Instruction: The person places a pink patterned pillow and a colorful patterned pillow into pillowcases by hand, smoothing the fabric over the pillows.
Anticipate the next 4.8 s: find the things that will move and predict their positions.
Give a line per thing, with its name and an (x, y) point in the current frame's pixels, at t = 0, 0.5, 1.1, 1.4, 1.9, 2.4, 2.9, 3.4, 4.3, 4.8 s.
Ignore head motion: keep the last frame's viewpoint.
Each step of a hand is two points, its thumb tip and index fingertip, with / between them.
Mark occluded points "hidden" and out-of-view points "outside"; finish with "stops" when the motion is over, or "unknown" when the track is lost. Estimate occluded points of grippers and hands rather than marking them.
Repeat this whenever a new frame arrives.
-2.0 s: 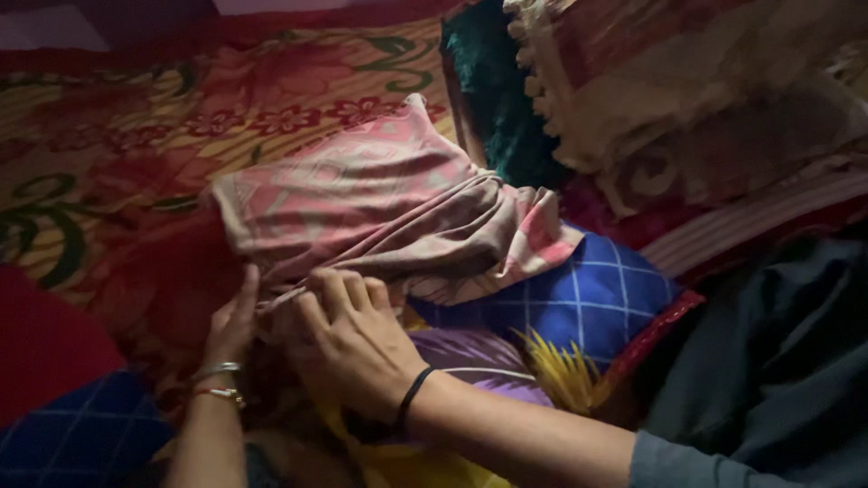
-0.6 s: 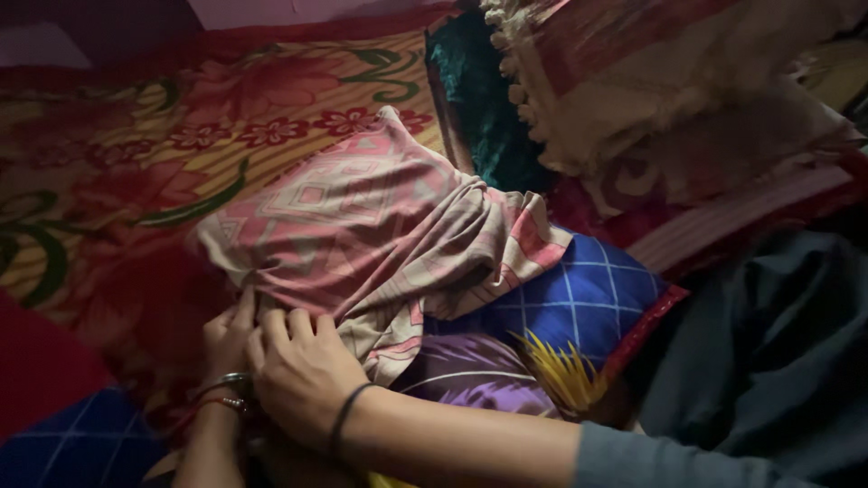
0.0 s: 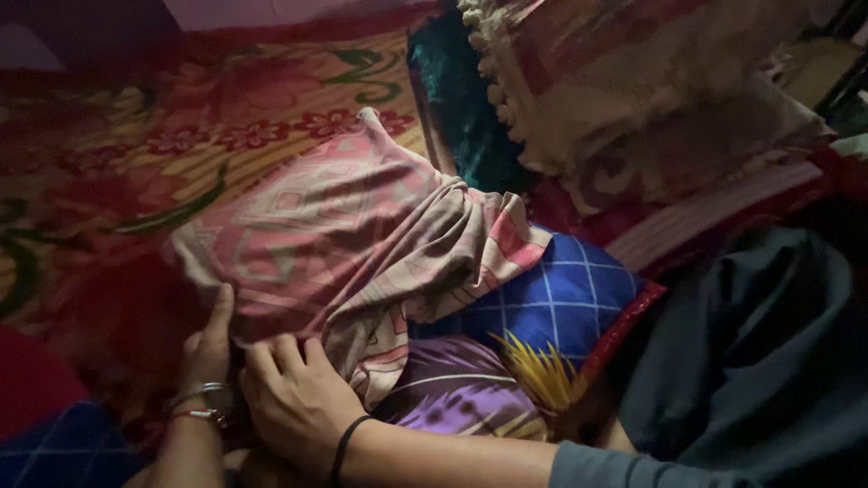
pink patterned pillowcase: (355, 251) (357, 246) (358, 237) (357, 238) (364, 237) (381, 233) (385, 220) (378, 220) (364, 174) outside
colorful patchwork pillow: (448, 342) (454, 344) (448, 353) (444, 362) (452, 357) (467, 358) (478, 328) (474, 336) (530, 284) (596, 189)
left hand: (227, 290)/(247, 326) (252, 285)/(253, 328) (259, 272)/(203, 274) (321, 282)/(302, 245) (365, 307)/(340, 294) (377, 282)/(350, 311) (440, 238)/(426, 249) (456, 224)/(438, 242) (441, 115)/(428, 146) outside/(329, 32)
right hand: (256, 403)/(268, 382) (261, 414)/(277, 404) (348, 355)/(351, 320) (334, 370)/(368, 347) (400, 332)/(403, 286) (421, 306)/(447, 295) (462, 267)/(471, 236) (470, 227)/(477, 223) (461, 136)/(470, 136) (333, 73)/(332, 71)

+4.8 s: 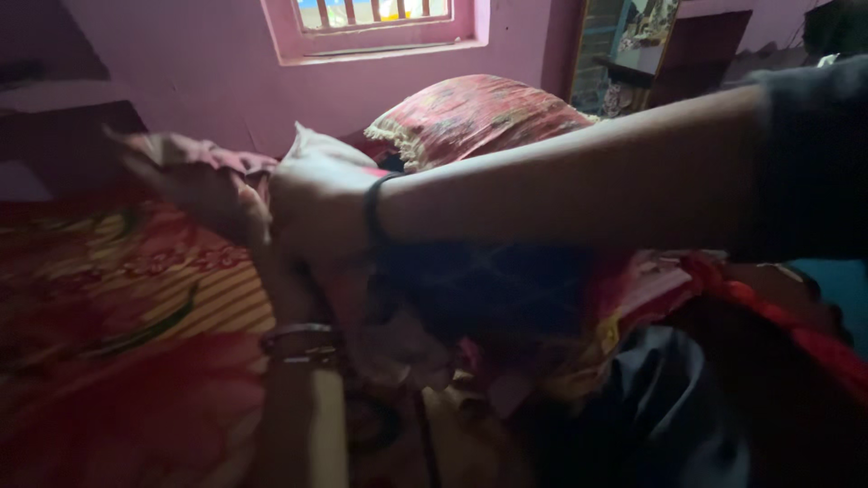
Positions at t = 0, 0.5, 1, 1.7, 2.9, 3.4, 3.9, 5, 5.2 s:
pink patterned pillowcase: (244, 197) (252, 346) (218, 352) (237, 332) (253, 326) (269, 310) (273, 305) (295, 311) (291, 318)
colorful patchwork pillow: (454, 305) (369, 435) (352, 446) (359, 429) (358, 409) (379, 388) (386, 389) (403, 389) (401, 391)
left hand: (242, 198)/(272, 209) (153, 297)/(94, 294) (335, 375)/(275, 353) (293, 346)/(253, 327) (298, 324)/(293, 329) (355, 305)/(347, 306) (369, 328)/(370, 331) (395, 319)/(392, 313) (385, 308)/(384, 302)
right hand: (266, 252)/(267, 248) (180, 295)/(173, 286) (303, 341)/(266, 316) (324, 357)/(310, 331) (340, 347)/(338, 316) (357, 304)/(369, 275) (359, 309)/(360, 297) (393, 295)/(401, 280) (391, 295)/(388, 285)

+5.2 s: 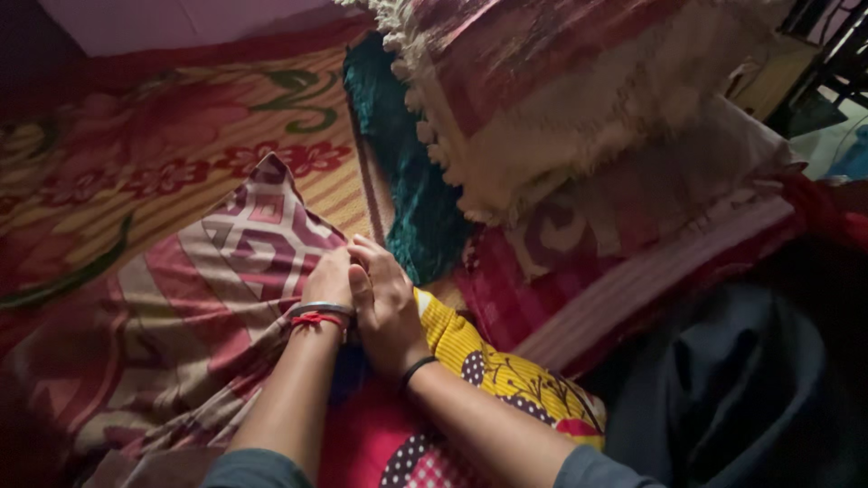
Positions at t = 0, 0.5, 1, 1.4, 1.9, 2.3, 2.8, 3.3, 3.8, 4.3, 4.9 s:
pink patterned pillowcase: (197, 312) (169, 324) (138, 366) (142, 347) (64, 294) (207, 203) (260, 234) (222, 255) (251, 254) (235, 273) (237, 287)
colorful patchwork pillow: (380, 420) (360, 444) (329, 485) (328, 463) outside (344, 415) (359, 403) (347, 404) (350, 412) (358, 418) (359, 422)
left hand: (362, 264)/(360, 254) (298, 342)/(226, 324) (276, 377)/(259, 371) (254, 399)/(227, 367) (191, 403)/(137, 386) (285, 298)/(246, 252) (251, 319)/(217, 302) (277, 377)/(229, 370) (172, 371)/(154, 377) (152, 452)/(133, 427) (150, 473)/(159, 441)
right hand: (358, 267)/(356, 246) (299, 339)/(272, 296) (288, 377)/(268, 355) (270, 353)/(276, 338) (204, 387)/(212, 359) (318, 240)/(314, 204) (331, 325)/(301, 286) (301, 328)/(289, 309) (296, 335)/(274, 302) (314, 322)/(307, 308) (324, 317)/(318, 302)

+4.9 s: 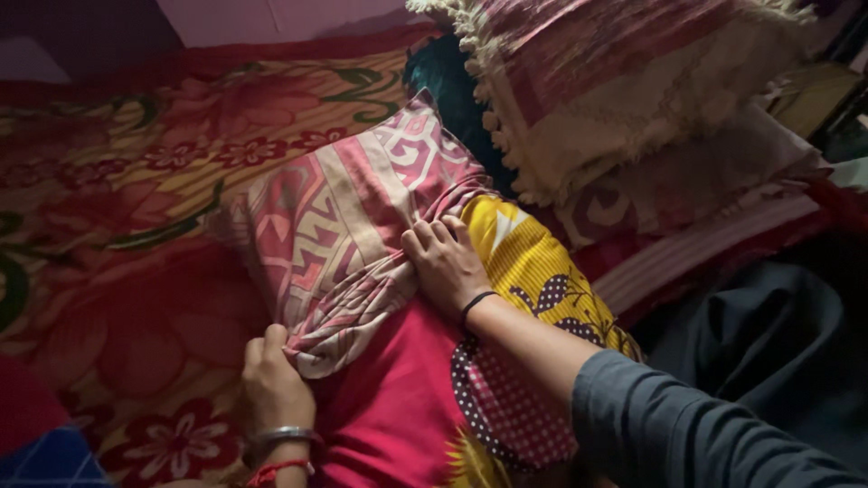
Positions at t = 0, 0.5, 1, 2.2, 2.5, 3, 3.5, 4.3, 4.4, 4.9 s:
pink patterned pillowcase: (353, 224) (367, 226) (369, 234) (385, 238) (377, 231) (359, 230) (360, 228) (376, 236) (377, 234) (390, 232)
colorful patchwork pillow: (434, 339) (445, 358) (460, 344) (474, 347) (474, 361) (459, 343) (464, 346) (483, 327) stops
left hand: (279, 354)/(285, 333) (317, 342)/(296, 324) (336, 347)/(333, 335) (366, 358)/(341, 323) (412, 345)/(364, 291) (404, 272)/(399, 254) (412, 288)/(414, 295) (423, 280)/(417, 265) (421, 285)/(417, 271) (419, 289)/(421, 284)
right hand: (414, 254)/(410, 243) (354, 323)/(326, 287) (351, 334)/(358, 333) (380, 337)/(366, 308) (399, 324)/(389, 263) (419, 259)/(414, 247) (426, 271)/(431, 272) (456, 228)/(447, 205) (462, 236)/(452, 208) (493, 231)/(494, 218)

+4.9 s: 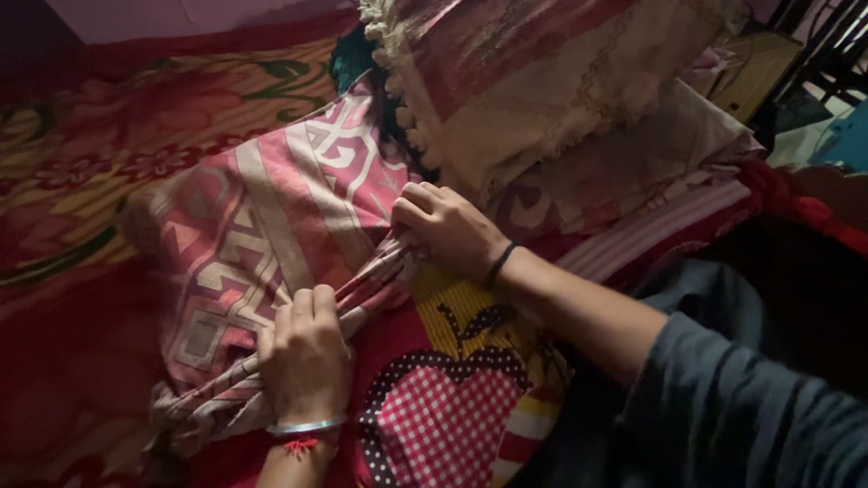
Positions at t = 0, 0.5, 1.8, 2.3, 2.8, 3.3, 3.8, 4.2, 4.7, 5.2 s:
pink patterned pillowcase: (271, 251) (287, 243) (321, 228) (322, 193) (331, 211) (333, 226) (388, 186) (347, 189) (338, 209) (334, 212)
colorful patchwork pillow: (400, 352) (415, 338) (457, 333) (458, 329) (474, 342) (476, 335) (469, 310) (471, 312) (474, 336) (470, 343)
left hand: (319, 313)/(323, 306) (337, 314)/(340, 297) (443, 265)/(427, 245) (435, 169)/(398, 107) (419, 186)/(387, 193) (420, 167)/(402, 174) (334, 105)/(330, 113) (428, 178)/(371, 170) (420, 165)/(368, 175) (405, 176)/(385, 183)
right hand: (399, 237)/(397, 222) (420, 195)/(413, 184) (450, 213)/(458, 208) (452, 197)/(464, 176) (484, 245)/(481, 230) (498, 229)/(488, 202) (469, 175)/(467, 165) (475, 214)/(468, 190) (476, 261)/(466, 233) (451, 237)/(438, 217)

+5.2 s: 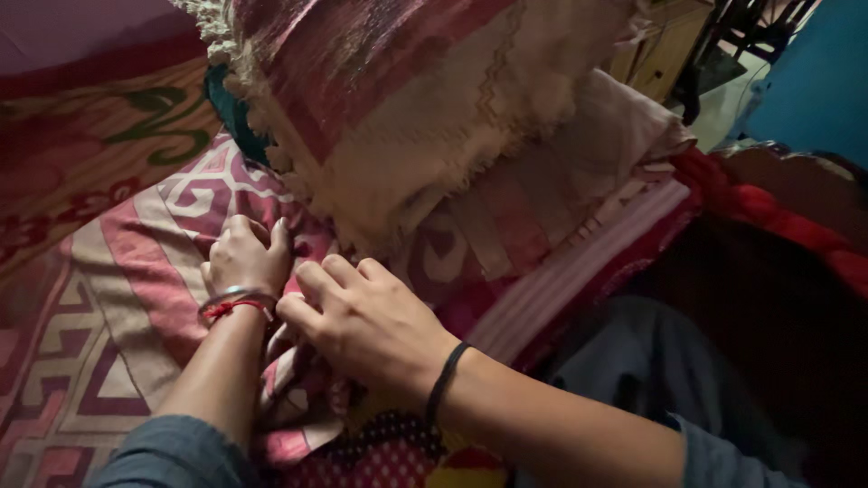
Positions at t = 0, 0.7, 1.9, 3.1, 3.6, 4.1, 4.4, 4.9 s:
pink patterned pillowcase: (156, 305) (137, 386) (59, 433) (11, 414) (46, 392) outside outside (71, 378)
colorful patchwork pillow: (373, 441) outside outside outside outside outside outside outside
left hand: (282, 222)/(260, 233) (302, 338)/(266, 295) outside outside outside outside outside outside
right hand: (310, 328)/(288, 305) (329, 397)/(320, 367) (235, 466)/(272, 448) outside outside outside outside outside

